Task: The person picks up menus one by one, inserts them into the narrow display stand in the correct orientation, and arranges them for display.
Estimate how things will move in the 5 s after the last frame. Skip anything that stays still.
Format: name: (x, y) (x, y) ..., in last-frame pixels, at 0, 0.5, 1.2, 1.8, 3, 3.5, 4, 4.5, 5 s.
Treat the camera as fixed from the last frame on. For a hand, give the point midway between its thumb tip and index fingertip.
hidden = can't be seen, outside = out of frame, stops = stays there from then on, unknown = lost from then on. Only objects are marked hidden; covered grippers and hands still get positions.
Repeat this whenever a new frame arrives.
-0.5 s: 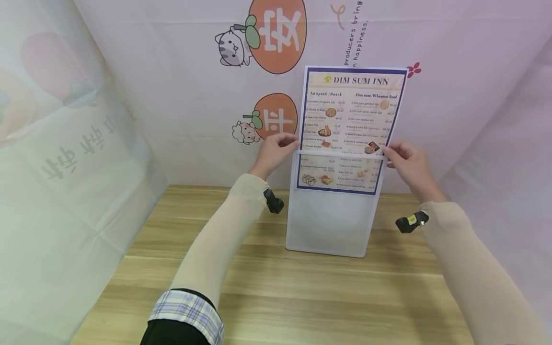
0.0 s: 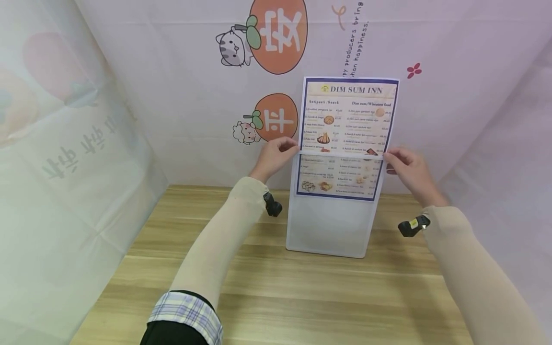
Dim Sum Inn paper menu: (342, 143) (342, 143) (341, 149) (340, 159) (340, 161) (340, 161) (339, 167) (338, 173) (337, 176)
left hand: (305, 147) (306, 140) (306, 137) (305, 146) (305, 133) (307, 132) (307, 137) (306, 144) (305, 147)
right hand: (388, 154) (392, 145) (391, 143) (389, 152) (392, 139) (393, 139) (392, 146) (391, 151) (389, 154)

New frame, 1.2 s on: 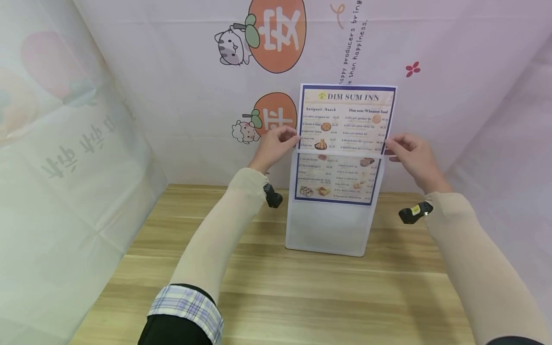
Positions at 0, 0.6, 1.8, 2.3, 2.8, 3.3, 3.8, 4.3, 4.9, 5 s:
Dim Sum Inn paper menu: (340, 149) (339, 159) (339, 160) (339, 160) (338, 166) (337, 172) (336, 176) stops

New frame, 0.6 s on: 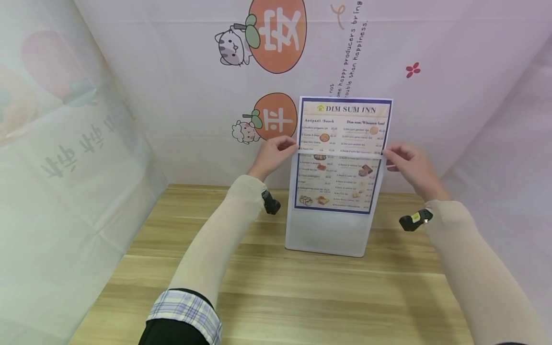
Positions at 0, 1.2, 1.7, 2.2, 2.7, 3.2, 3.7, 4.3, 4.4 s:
Dim Sum Inn paper menu: (339, 159) (339, 160) (339, 161) (338, 166) (337, 173) (336, 176) stops
left hand: (304, 145) (304, 133) (306, 131) (305, 136) (305, 143) (304, 146) (305, 137) stops
right hand: (388, 152) (391, 139) (392, 139) (391, 146) (390, 151) (389, 154) (391, 144) stops

